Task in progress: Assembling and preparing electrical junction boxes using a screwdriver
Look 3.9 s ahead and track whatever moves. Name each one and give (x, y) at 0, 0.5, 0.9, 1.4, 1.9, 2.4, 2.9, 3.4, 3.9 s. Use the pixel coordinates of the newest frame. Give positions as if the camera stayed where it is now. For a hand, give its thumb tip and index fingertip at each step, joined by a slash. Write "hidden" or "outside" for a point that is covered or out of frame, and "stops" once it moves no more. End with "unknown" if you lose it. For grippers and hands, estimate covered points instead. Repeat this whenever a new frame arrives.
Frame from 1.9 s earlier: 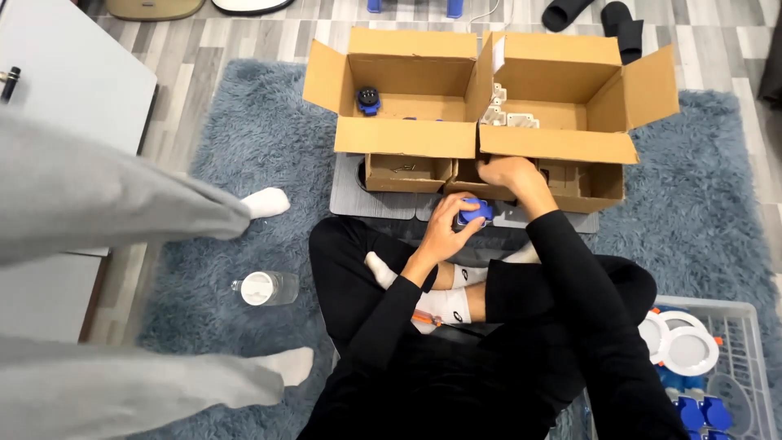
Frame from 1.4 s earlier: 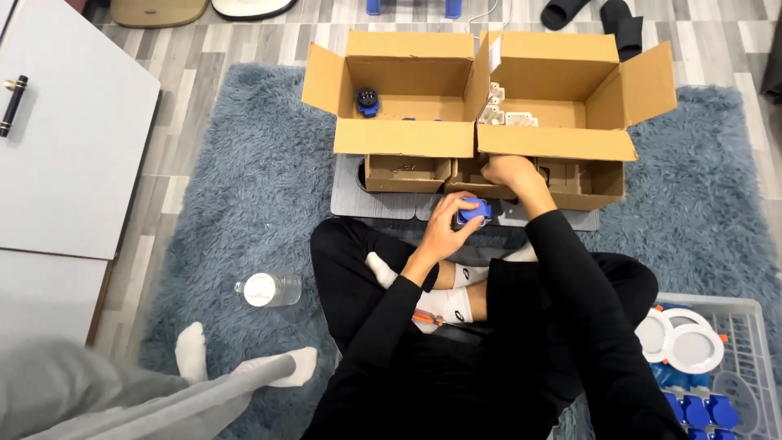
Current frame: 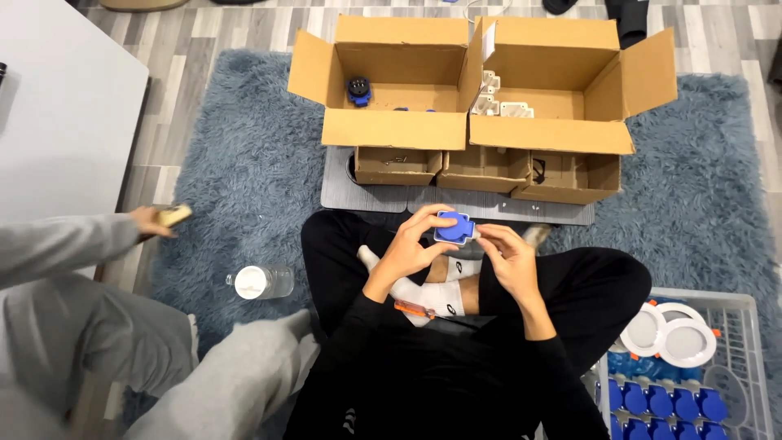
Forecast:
junction box with blue socket lid: (455, 229) (467, 238) (477, 247) (449, 217) (434, 203) stops
orange-handled screwdriver: (417, 309) (417, 309) (417, 309) (417, 309) (400, 309) (447, 286) (452, 304) (432, 303) (414, 303)
clear mug with white lid: (262, 282) (262, 282) (262, 282) (262, 282) (262, 282) (262, 282) (352, 274) (414, 318) (617, 304)
left hand: (457, 246)/(456, 221) (469, 255)/(472, 236) (474, 252)/(487, 251) (454, 234)/(454, 212) (447, 214)/(439, 194) (423, 226)/(406, 207) (404, 292)/(359, 264) (385, 331)/(359, 323) (553, 342)/(547, 280)
right hand: (478, 240)/(478, 228) (486, 242)/(487, 233) (490, 234)/(488, 243) (434, 272)/(432, 263) (399, 312)/(402, 298) (444, 295)/(443, 272) (446, 289)/(446, 270) (478, 377)/(486, 264) (583, 331)/(618, 272)

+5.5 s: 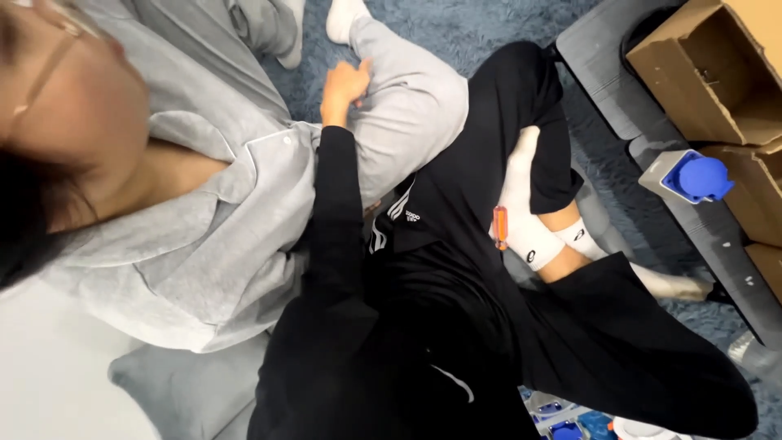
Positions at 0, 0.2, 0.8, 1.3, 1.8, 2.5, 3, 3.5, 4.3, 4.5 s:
orange-handled screwdriver: (500, 230) (500, 230) (504, 249) (581, 286) outside outside outside outside outside outside
left hand: (366, 64)/(360, 91) (356, 102)/(355, 114) (585, 114)/(554, 127) (578, 121)/(572, 113) (540, 138)/(541, 118) (592, 111)/(598, 94) (725, 126)/(754, 105) (706, 167)/(733, 160) (705, 162)/(728, 152) (693, 168)/(719, 159)

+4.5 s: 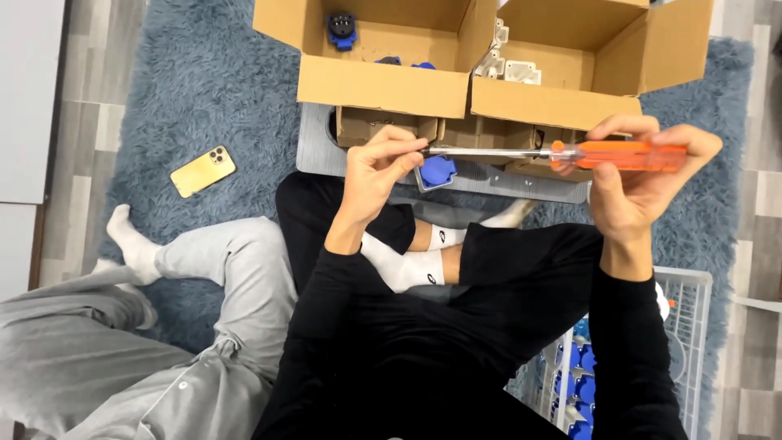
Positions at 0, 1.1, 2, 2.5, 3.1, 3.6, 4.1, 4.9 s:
junction box with blue socket lid: (436, 172) (441, 171) (442, 180) (436, 183) stops
orange-handled screwdriver: (589, 155) (580, 126) (500, 147) (495, 146) (489, 154) (487, 150) (489, 155) (481, 156)
small metal screw: (424, 150) (464, 175) hidden hidden hidden hidden hidden hidden
left hand: (420, 162)/(424, 147) (451, 199)/(450, 161) (450, 202)/(445, 174) (447, 208)/(439, 177) stops
right hand: (597, 164)/(659, 144) (563, 134)/(632, 82) (488, 155)/(504, 109) (496, 164)/(483, 105) (460, 160)/(472, 109) (465, 159)/(473, 115) (489, 169)/(473, 122) (477, 170)/(468, 130)

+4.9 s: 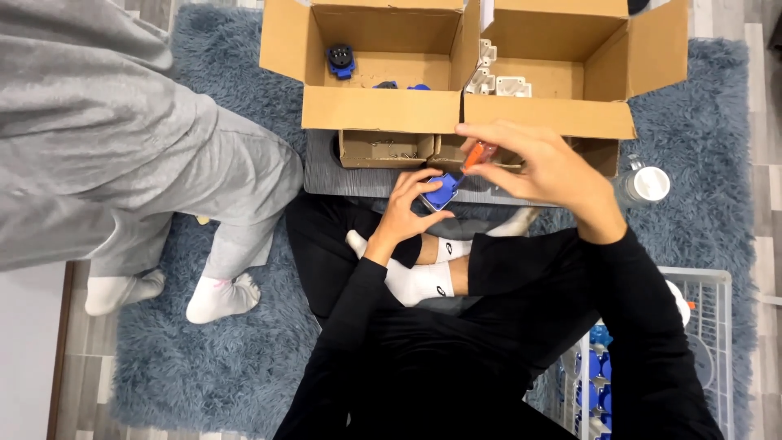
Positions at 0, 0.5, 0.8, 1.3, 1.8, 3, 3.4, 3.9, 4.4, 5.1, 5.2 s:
junction box with blue socket lid: (439, 191) (439, 190) (440, 190) (440, 192) (438, 190) (439, 180) (439, 177) (438, 177) (439, 176) (434, 172) (433, 173)
orange-handled screwdriver: (474, 156) (480, 154) (481, 153) (478, 162) (477, 158) (486, 148) (484, 147) (476, 148) (476, 148) (506, 116) (492, 117)
left hand: (454, 215)/(443, 184) (454, 215)/(444, 183) (453, 213)/(445, 184) (451, 214)/(445, 184) (449, 214)/(441, 184) (448, 203)/(440, 176) (449, 201)/(441, 174) (448, 201)/(441, 174) (450, 199)/(441, 171) (444, 191)/(434, 164) (443, 193)/(433, 165)
right hand: (472, 169)/(460, 133) (483, 166)/(460, 125) (468, 163)/(463, 127) (478, 170)/(458, 134) (473, 169)/(455, 133) (468, 139)/(486, 103) (474, 155)/(483, 109) (471, 160)/(480, 114) (475, 157)/(474, 112) (515, 105)/(538, 79) (505, 112)/(528, 93)

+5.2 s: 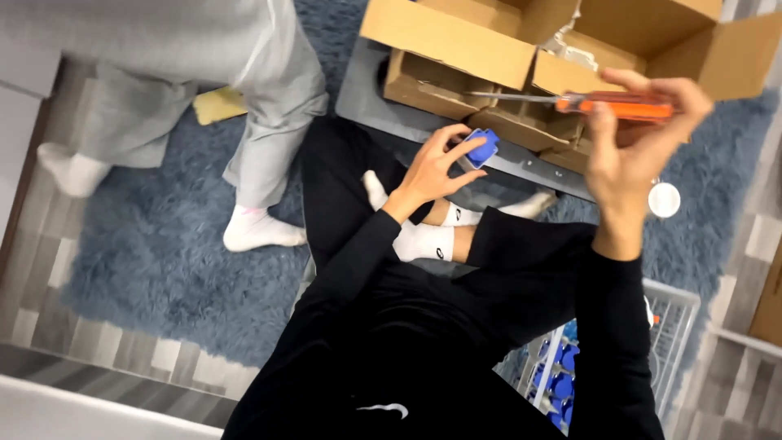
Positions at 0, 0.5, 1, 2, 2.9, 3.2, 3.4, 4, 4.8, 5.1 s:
junction box with blue socket lid: (479, 148) (500, 148) (500, 148) (500, 148) (500, 148) (500, 148) (500, 148) (499, 151) (483, 159) (480, 166)
orange-handled screwdriver: (593, 104) (541, 98) (550, 105) (620, 141) (618, 149) (621, 143) (640, 141) (634, 161) (614, 150) (595, 152)
small metal screw: hidden hidden hidden (483, 99) (478, 107) (473, 108) (476, 111) (542, 161) hidden hidden
left hand: (481, 172)/(482, 140) (483, 165)/(481, 133) (468, 112)/(466, 88) (480, 100)/(488, 92) (473, 114)/(477, 107) (465, 114)/(465, 104) (471, 121)/(472, 110) (492, 176)/(513, 150) (491, 183)/(497, 151) (489, 187)/(493, 155)
right hand: (604, 103)/(653, 87) (523, 104)/(555, 94) (535, 109)/(569, 100) (633, 144)/(674, 141) (642, 149)/(678, 148) (641, 148)/(686, 143) (654, 150)/(707, 140) (612, 169)/(694, 134) (597, 163)/(644, 115) (565, 154)/(617, 115)

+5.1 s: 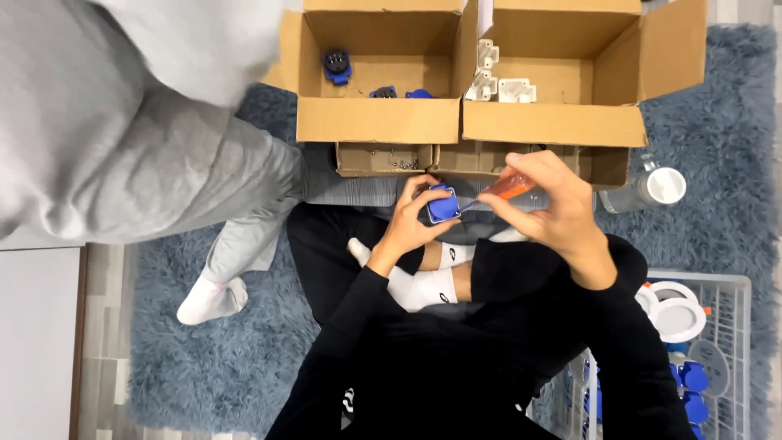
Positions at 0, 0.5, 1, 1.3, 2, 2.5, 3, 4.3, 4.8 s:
orange-handled screwdriver: (505, 189) (501, 198) (498, 199) (495, 208) (494, 211) (491, 205) (491, 208) (491, 217) (499, 211)
right hand: (485, 194)/(507, 156) (502, 206)/(491, 166) (483, 205)/(490, 167) (497, 219)/(484, 180) (499, 222)/(474, 188) (458, 204)/(475, 165) (489, 215)/(472, 181) (498, 228)/(473, 185) (474, 199)/(488, 171)

